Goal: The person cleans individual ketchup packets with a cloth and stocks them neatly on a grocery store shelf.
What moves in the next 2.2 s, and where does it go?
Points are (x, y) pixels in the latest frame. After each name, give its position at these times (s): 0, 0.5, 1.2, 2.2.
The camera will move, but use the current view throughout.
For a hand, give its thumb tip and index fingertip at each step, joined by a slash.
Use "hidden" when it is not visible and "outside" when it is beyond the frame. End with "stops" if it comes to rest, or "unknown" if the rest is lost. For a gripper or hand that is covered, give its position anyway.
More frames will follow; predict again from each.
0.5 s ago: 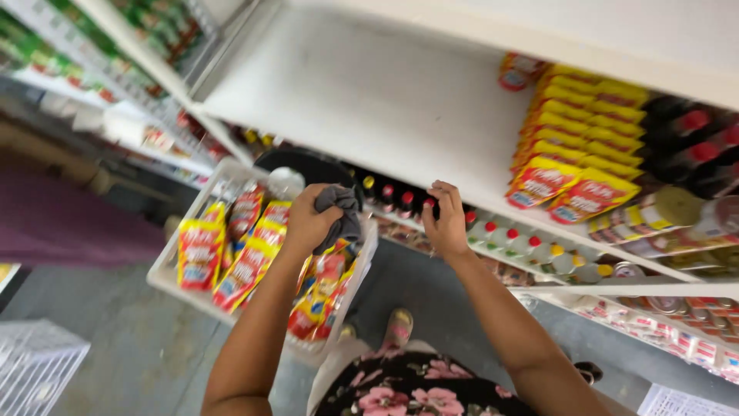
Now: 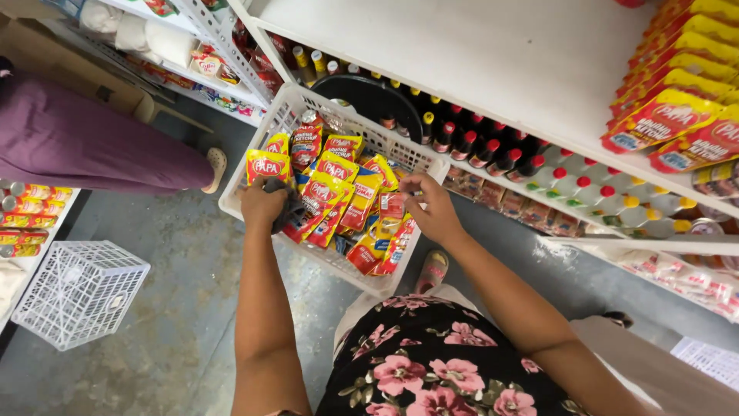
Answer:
dark gray cloth: (284, 203) (330, 203) (468, 151) (526, 218)
left hand: (283, 191)/(268, 180) (327, 193)/(325, 182) (458, 174)/(474, 142) (515, 226)/(533, 197)
right hand: (405, 197)/(404, 183) (381, 194)/(377, 183) (477, 163)/(452, 150) (554, 150)/(518, 177)

